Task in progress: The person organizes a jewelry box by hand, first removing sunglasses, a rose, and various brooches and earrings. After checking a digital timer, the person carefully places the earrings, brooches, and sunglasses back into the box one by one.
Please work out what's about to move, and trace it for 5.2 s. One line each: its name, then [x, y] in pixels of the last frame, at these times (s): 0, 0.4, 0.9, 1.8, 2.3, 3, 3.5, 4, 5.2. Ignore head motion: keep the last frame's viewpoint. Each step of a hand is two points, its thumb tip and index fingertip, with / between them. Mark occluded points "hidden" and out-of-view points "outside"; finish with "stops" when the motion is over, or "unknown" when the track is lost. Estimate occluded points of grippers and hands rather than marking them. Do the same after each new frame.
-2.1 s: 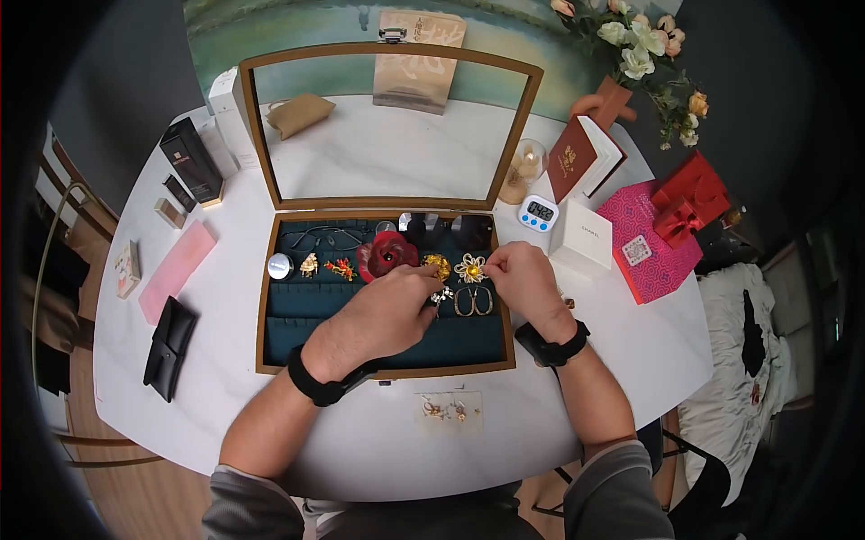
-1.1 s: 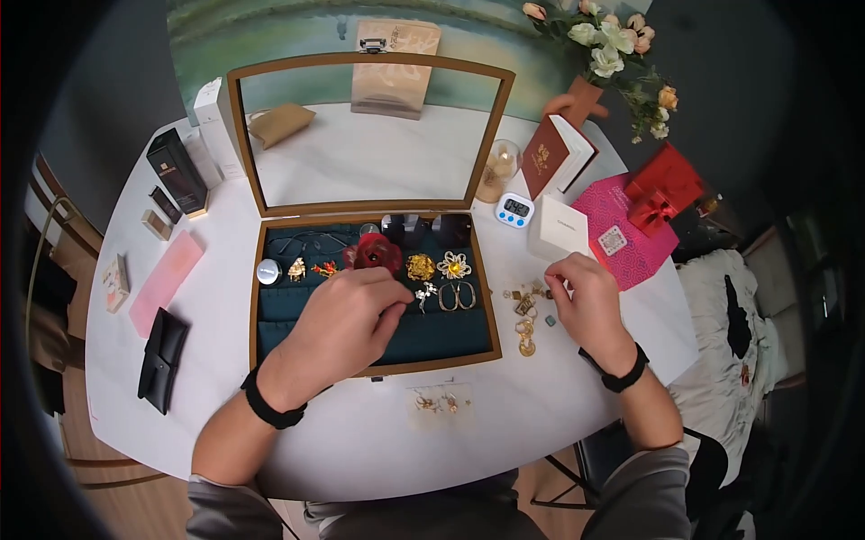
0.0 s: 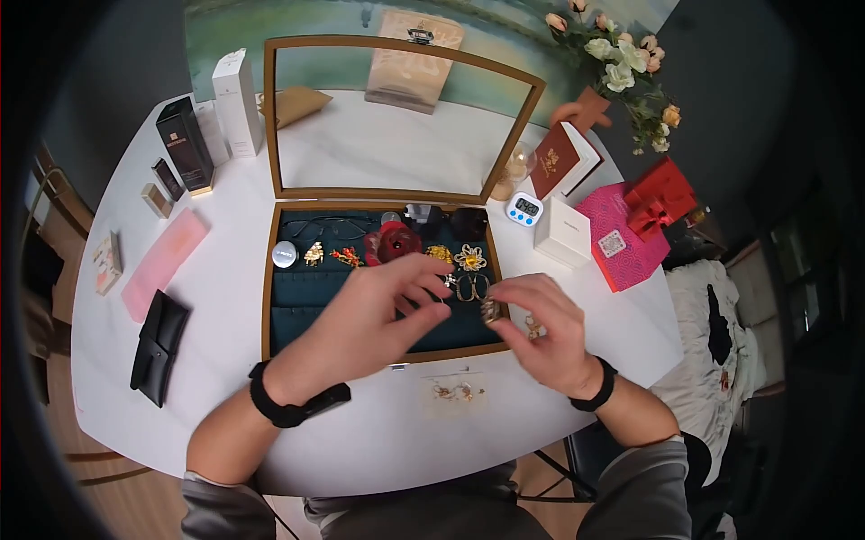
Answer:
rose-gold rectangular brooch: [491, 310] [431, 293] [415, 279] [430, 282] [422, 290] stops
left hand: [435, 312]/[448, 274] [436, 314]/[440, 276] [430, 293]/[418, 281] [382, 284]/[390, 264] [383, 317]/[399, 299] [383, 322]/[403, 300] [385, 327]/[402, 303] [393, 327]/[417, 306] [399, 331]/[422, 299]
right hand: [496, 317]/[499, 291] [438, 318]/[438, 281] [427, 304]/[431, 272] [429, 290]/[431, 281] [425, 300]/[426, 289] [429, 301]/[429, 295] [440, 286]/[436, 282] [527, 256]/[527, 253] [550, 274]/[553, 271]

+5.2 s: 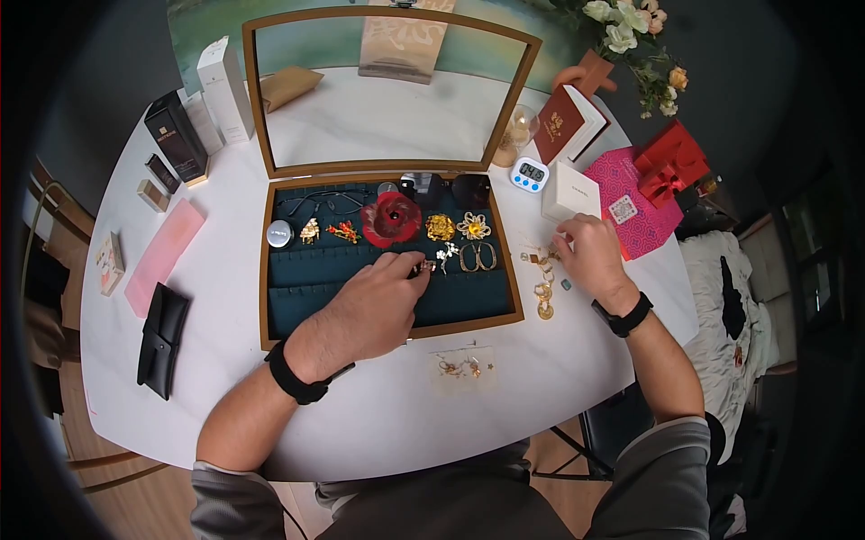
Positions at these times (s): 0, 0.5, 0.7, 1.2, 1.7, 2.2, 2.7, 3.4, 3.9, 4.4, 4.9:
rose-gold rectangular brooch: [424, 266] [426, 261] [426, 262] [427, 259] [427, 265] [427, 268] [425, 258] [422, 246] [424, 249] [421, 262] [421, 269]
left hand: [400, 306]/[422, 271] [402, 308]/[424, 266] [405, 309]/[425, 268] [404, 307]/[424, 263] [406, 311]/[425, 270] [405, 311]/[424, 274] [399, 308]/[415, 267] [388, 309]/[404, 274] unknown
right hand: [558, 241]/[561, 238] [560, 243]/[565, 237] [564, 244]/[569, 238] [567, 246]/[572, 240] [563, 246]/[567, 239] [477, 264]/[470, 255] [434, 267]/[424, 257] [433, 252]/[425, 241] [435, 258]/[426, 243] [434, 270]/[426, 259] [438, 273]/[427, 265]

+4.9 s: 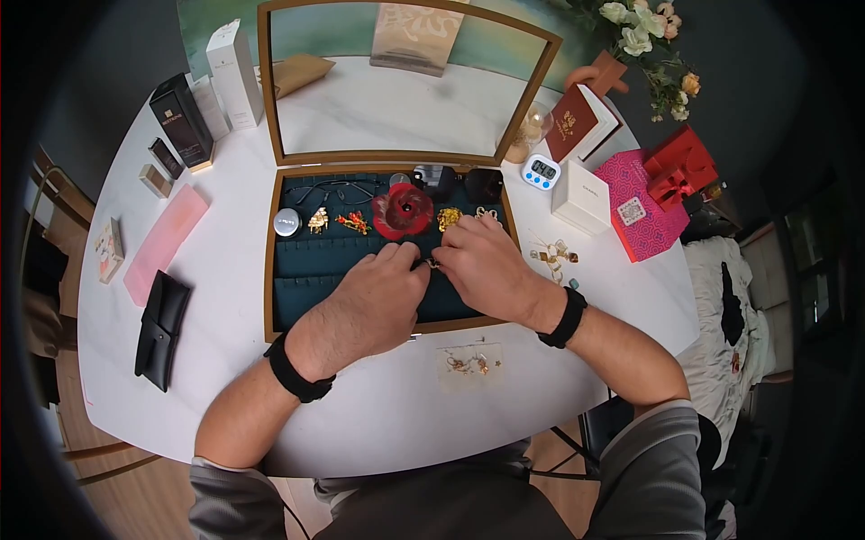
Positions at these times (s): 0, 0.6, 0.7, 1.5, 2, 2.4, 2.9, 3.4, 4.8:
gold round drop earring: [552, 288] [552, 288] [552, 288] [552, 288] [544, 286] [541, 281] [419, 252] [399, 253] [409, 264]
left hand: [398, 300]/[419, 272] [391, 296]/[408, 266] [388, 297]/[404, 271] [386, 296]/[400, 275] [387, 295]/[400, 276] [379, 289]/[393, 269] [395, 255]/[397, 248] [389, 240]/[391, 240] [402, 257]/[401, 252]
right hand: [449, 267]/[438, 259] [541, 203]/[532, 193] [572, 207]/[565, 197] [565, 298]/[563, 279] [552, 302]/[548, 284] [548, 288]/[546, 276] [425, 263]/[429, 245] [514, 271]/[519, 249] [560, 312]/[559, 301]

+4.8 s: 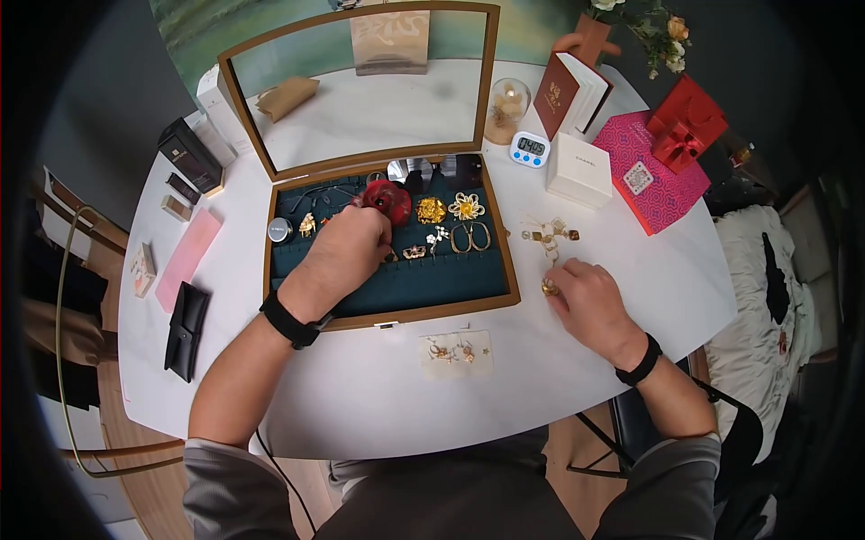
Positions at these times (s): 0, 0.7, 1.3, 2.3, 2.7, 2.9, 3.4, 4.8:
gold round drop earring: [391, 256] [394, 254] hidden hidden hidden hidden [387, 224] [393, 186]
gold round drop earring: [549, 288] [533, 281] hidden hidden hidden hidden hidden [407, 179]
left hand: [381, 250]/[380, 245] [382, 248]/[377, 246] [381, 249]/[379, 250] [371, 255]/[372, 256] [360, 249]/[360, 239] [352, 246]/[353, 236] [376, 219]/[368, 215] [394, 198]/[395, 186]
right hand: [555, 295]/[553, 283] [544, 289]/[548, 289] [445, 197]/[447, 188] [425, 248]/[426, 244] [437, 228]/[440, 214] [435, 234]/[434, 228] [396, 240]/[408, 228] [414, 183]/[413, 173]

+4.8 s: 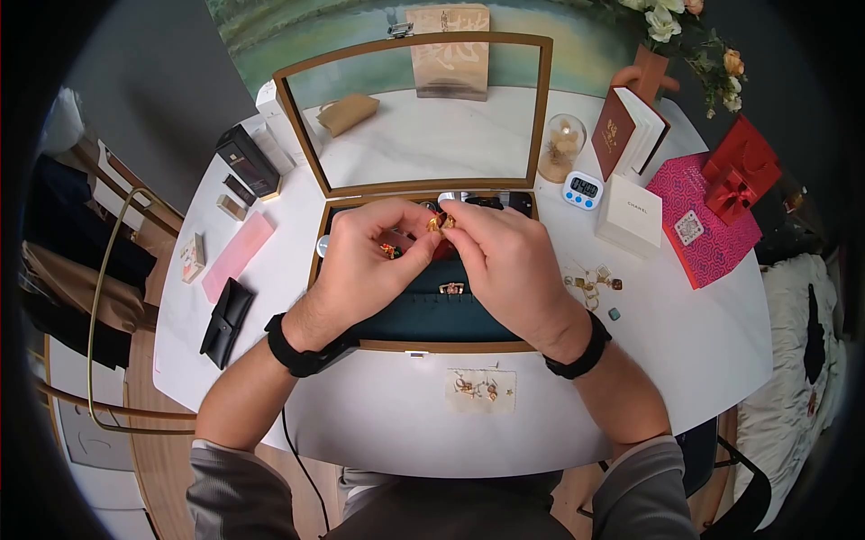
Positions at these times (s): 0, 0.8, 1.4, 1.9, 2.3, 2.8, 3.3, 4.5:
gold round drop earring: [434, 225] [440, 235] [436, 226] [441, 228] [443, 231] [442, 229] [445, 224] [439, 243]
gold round drop earring: [447, 221] [443, 233] [447, 223] hidden hidden hidden [450, 223] [444, 240]

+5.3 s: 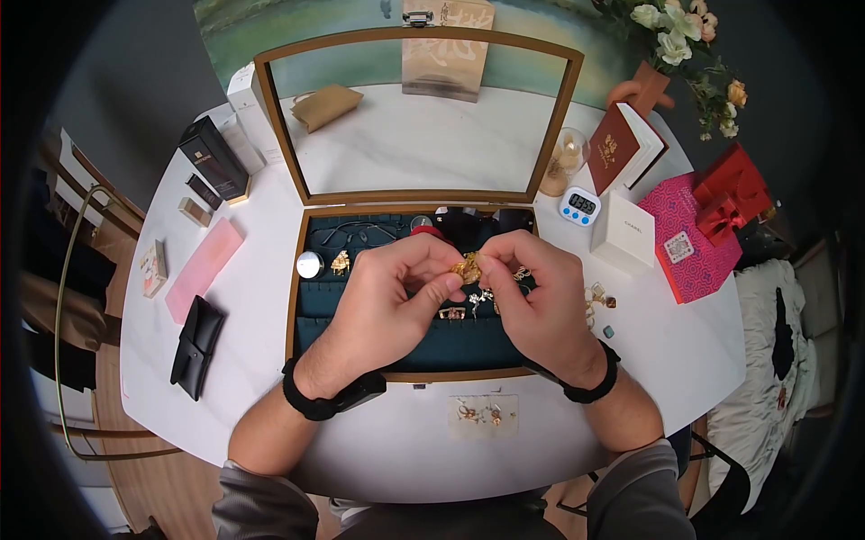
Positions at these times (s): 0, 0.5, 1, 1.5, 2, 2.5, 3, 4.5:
gold round drop earring: [466, 270] [458, 265] [458, 280] [460, 279] [457, 273] [457, 275] [452, 270] [419, 295]
gold round drop earring: [470, 269] [462, 262] [460, 278] [462, 277] [460, 270] [460, 272] [455, 270] [420, 294]
left hand: [457, 279]/[460, 270] [447, 265]/[459, 253] [438, 286]/[451, 274] [451, 274]/[458, 269] [450, 269]/[459, 252] [448, 268]/[456, 261] [439, 262]/[447, 255] [380, 287]/[407, 284]
right hand: [486, 262]/[486, 261] [475, 265]/[473, 249] [472, 271]/[473, 269] [474, 271]/[476, 272] [469, 278]/[464, 262] [467, 282]/[462, 258] [455, 284]/[458, 248] [428, 306]/[434, 296]

